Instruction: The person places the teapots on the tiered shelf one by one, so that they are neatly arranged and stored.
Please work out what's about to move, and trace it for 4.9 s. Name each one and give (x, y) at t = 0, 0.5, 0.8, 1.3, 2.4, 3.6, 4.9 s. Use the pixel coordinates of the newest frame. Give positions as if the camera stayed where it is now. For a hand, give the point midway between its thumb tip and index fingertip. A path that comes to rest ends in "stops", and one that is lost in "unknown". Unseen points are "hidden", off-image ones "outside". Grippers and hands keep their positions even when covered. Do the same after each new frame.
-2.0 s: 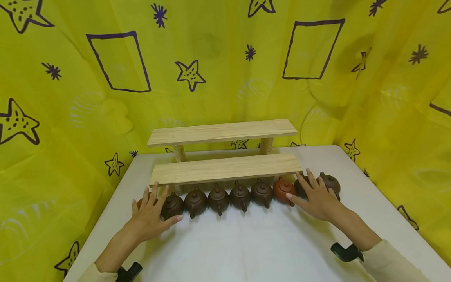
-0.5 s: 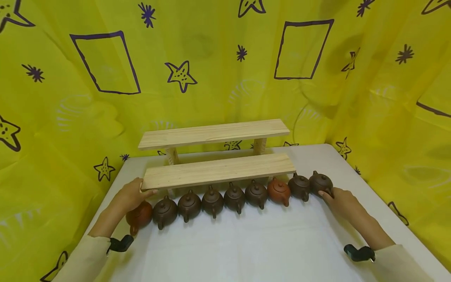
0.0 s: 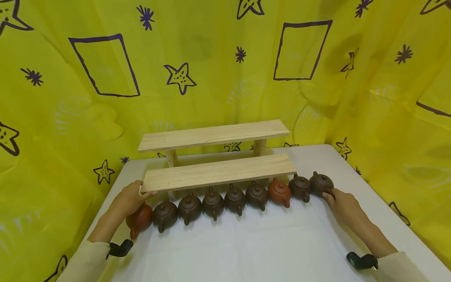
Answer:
dark brown clay teapot: (321, 185) (318, 172) (313, 153) (303, 127) (272, 123) stops
right hand: (332, 198) (330, 186) (324, 167) (313, 140) (281, 133) (310, 186) (312, 200)

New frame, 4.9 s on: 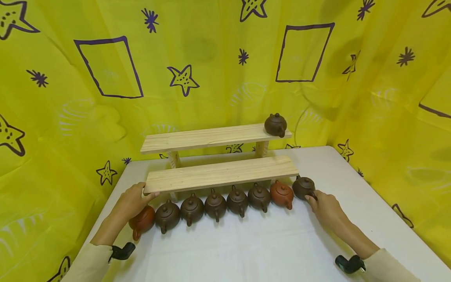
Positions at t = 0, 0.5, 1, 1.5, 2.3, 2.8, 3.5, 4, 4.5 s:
dark brown clay teapot: (304, 188) (312, 180) (307, 165) (282, 163) (256, 129) stops
right hand: (314, 202) (322, 194) (317, 180) (294, 178) (265, 141) (262, 136) (262, 138) (284, 170) (293, 210)

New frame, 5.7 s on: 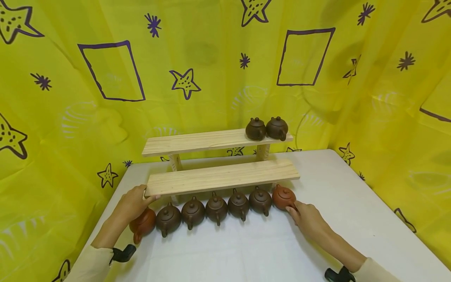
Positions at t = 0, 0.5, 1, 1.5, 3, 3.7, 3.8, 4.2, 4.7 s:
red clay teapot: (284, 198) (285, 199) (281, 195) (271, 177) (234, 130) stops
right hand: (295, 213) (295, 214) (293, 211) (281, 193) (240, 141) (239, 141) (239, 142) (249, 160) (269, 204)

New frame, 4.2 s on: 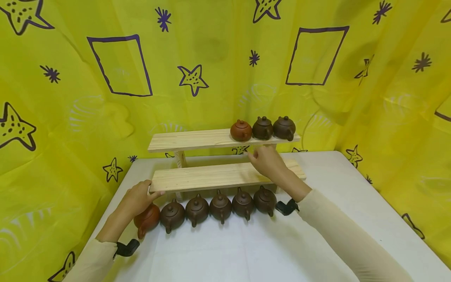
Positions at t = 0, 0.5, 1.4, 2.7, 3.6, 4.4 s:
dark brown clay teapot: (264, 201) (264, 201) (265, 201) (264, 190) (224, 144) (219, 133)
right hand: (256, 159) (275, 205) (276, 217) (277, 207) (233, 159) (224, 141)

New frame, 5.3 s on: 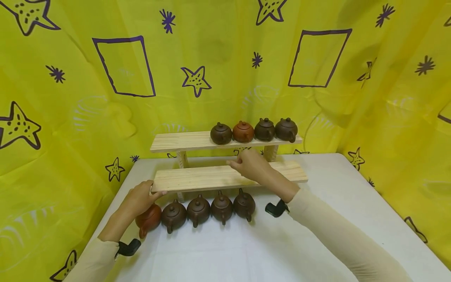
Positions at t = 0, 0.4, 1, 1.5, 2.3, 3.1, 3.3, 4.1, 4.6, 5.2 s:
dark brown clay teapot: (244, 205) (244, 205) (244, 204) (245, 204) (246, 200) (222, 168) (213, 156) (195, 133) (198, 133) (199, 134)
right hand: (238, 169) (252, 214) (255, 222) (255, 221) (258, 215) (233, 183) (222, 171) (199, 145) (200, 142) (206, 167)

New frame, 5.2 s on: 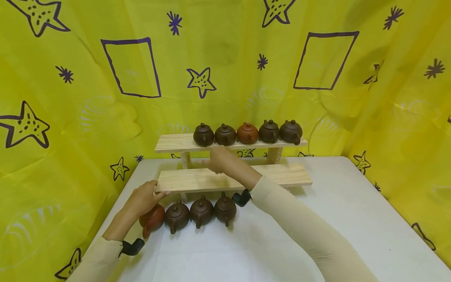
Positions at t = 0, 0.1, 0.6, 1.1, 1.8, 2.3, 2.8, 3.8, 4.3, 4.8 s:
dark brown clay teapot: (225, 209) (225, 209) (224, 208) (225, 210) (244, 207) (282, 174) (295, 168) stops
right hand: (210, 168) (214, 181) (234, 225) (237, 226) (258, 222) (291, 191) (302, 183) (282, 213) (216, 236) (216, 228)

